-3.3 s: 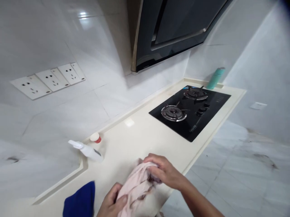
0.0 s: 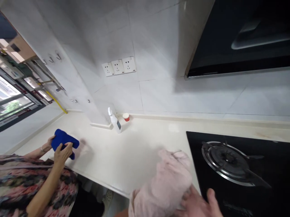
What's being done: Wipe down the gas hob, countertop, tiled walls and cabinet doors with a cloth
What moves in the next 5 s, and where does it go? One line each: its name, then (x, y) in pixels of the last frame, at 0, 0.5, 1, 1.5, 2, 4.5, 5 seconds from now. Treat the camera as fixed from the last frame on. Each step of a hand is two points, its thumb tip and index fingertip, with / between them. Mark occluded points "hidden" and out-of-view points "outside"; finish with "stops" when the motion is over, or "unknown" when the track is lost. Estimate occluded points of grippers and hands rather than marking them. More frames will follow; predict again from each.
pink cloth: (163, 186) (169, 181) (174, 177) (175, 178) (181, 172) (129, 182) (146, 162)

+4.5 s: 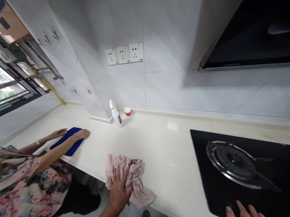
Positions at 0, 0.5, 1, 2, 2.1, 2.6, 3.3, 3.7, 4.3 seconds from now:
pink cloth: (128, 178) (147, 158) (172, 134) (172, 171) (170, 156) (136, 150) (106, 170) (156, 192) outside
left hand: (128, 185)/(128, 171) (156, 160)/(151, 148) (184, 136)/(176, 128) (176, 180)/(176, 164) (174, 161)/(172, 148) (136, 153)/(135, 145) (107, 169)/(100, 168) (161, 201)/(150, 194) unknown

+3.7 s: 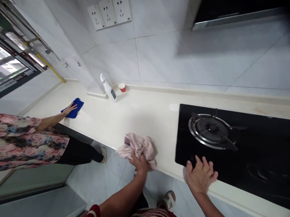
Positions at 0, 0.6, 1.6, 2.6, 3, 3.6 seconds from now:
pink cloth: (138, 150) (178, 181) (173, 166) (250, 183) (233, 175) (188, 141)
right hand: (190, 162)/(196, 157) (190, 184)/(188, 171) (177, 175)/(170, 166) (273, 188)/(274, 181) (212, 162)/(221, 159) (171, 130)/(175, 125)

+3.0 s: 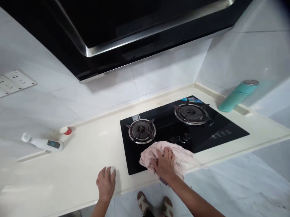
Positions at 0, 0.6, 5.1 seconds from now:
pink cloth: (165, 159) (136, 152) (225, 124)
left hand: (112, 172)/(110, 168) (117, 161)/(117, 154) (170, 162)/(171, 157)
right hand: (152, 159)/(156, 151) (121, 151)/(123, 144) (210, 118)/(207, 114)

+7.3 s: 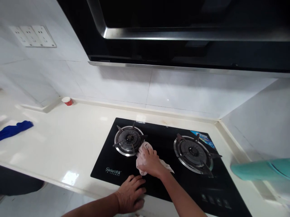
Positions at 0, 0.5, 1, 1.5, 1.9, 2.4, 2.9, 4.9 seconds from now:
pink cloth: (149, 159) (159, 152) (163, 163) (170, 161) (189, 177) (181, 205) (174, 179) (142, 171)
left hand: (142, 203)/(146, 192) (143, 203)/(146, 192) (142, 203)/(146, 192) (142, 202)/(145, 191) (142, 201)/(145, 191) (142, 202)/(145, 187) (130, 189)/(136, 181) (145, 171)/(154, 171)
right hand: (140, 165)/(143, 148) (155, 153)/(154, 141) (162, 168)/(158, 154) (172, 168)/(164, 157) (181, 179)/(177, 166) (166, 201)/(170, 191) (169, 184)/(171, 171) (184, 189)/(189, 187)

